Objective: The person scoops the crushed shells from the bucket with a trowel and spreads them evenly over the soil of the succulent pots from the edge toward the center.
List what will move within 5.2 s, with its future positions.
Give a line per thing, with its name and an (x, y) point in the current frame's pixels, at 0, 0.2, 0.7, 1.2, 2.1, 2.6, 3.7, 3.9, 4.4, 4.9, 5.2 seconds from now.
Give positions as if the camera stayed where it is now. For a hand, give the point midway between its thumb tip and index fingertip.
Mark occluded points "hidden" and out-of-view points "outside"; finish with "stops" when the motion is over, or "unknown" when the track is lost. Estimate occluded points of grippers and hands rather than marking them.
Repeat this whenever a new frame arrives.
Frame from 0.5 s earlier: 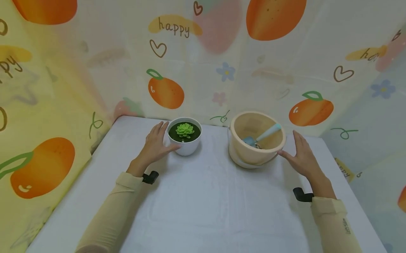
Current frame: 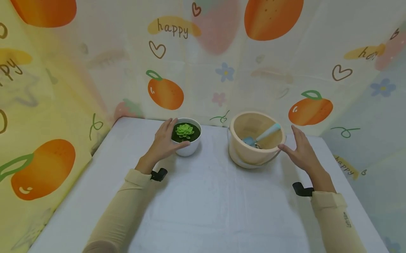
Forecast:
light blue trowel: (261, 136) (261, 136) (261, 136) (261, 136) (261, 136) (261, 136) (260, 136) (259, 134) (254, 132) (261, 130) (261, 130)
right hand: (280, 135) (279, 132) (276, 131) (273, 130) (271, 127) (271, 126) (270, 126) (266, 124) (252, 127) (258, 123) (257, 124)

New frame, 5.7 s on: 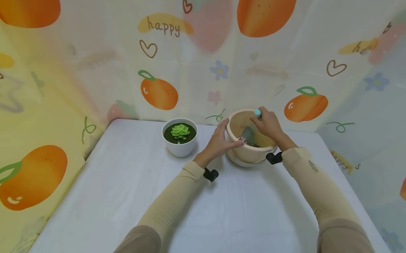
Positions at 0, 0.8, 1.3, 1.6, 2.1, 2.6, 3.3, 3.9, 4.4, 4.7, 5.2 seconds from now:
light blue trowel: (252, 126) (250, 126) (244, 129) (246, 128) (251, 130) (251, 130) (255, 127) (255, 125) (258, 124) (258, 125) (263, 124)
right hand: (250, 118) (247, 117) (239, 123) (242, 121) (246, 122) (249, 120) (258, 115) (259, 113) (264, 113) (263, 113) (272, 113)

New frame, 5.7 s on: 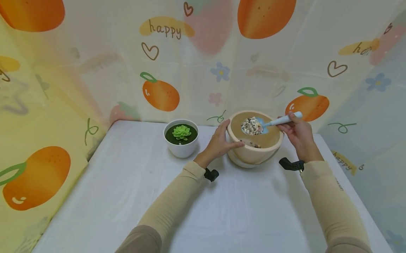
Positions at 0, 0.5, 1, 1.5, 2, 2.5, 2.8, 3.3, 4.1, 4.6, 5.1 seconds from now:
light blue trowel: (271, 123) (270, 124) (270, 123) (271, 121) (268, 119) (262, 116) (258, 116) (249, 115) (232, 118) (227, 116) (216, 116)
left hand: (233, 131) (230, 131) (229, 131) (228, 131) (225, 130) (218, 128) (213, 128) (202, 127) (188, 125) (177, 127) (171, 129)
right hand: (284, 112) (284, 112) (284, 112) (285, 111) (283, 109) (277, 106) (273, 105) (263, 104) (246, 107) (241, 105) (230, 105)

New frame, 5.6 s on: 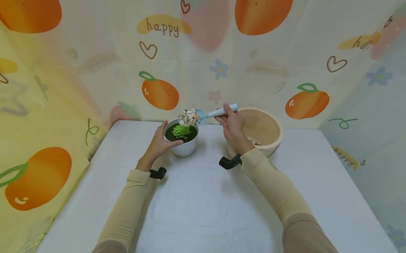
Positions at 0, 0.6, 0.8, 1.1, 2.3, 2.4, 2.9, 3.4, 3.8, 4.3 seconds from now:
light blue trowel: (208, 115) (200, 119) (198, 121) (196, 122) (192, 122) stops
right hand: (221, 105) (212, 108) (209, 109) (204, 111) (198, 113) (198, 113) (197, 112) (197, 112) (194, 114) (194, 114)

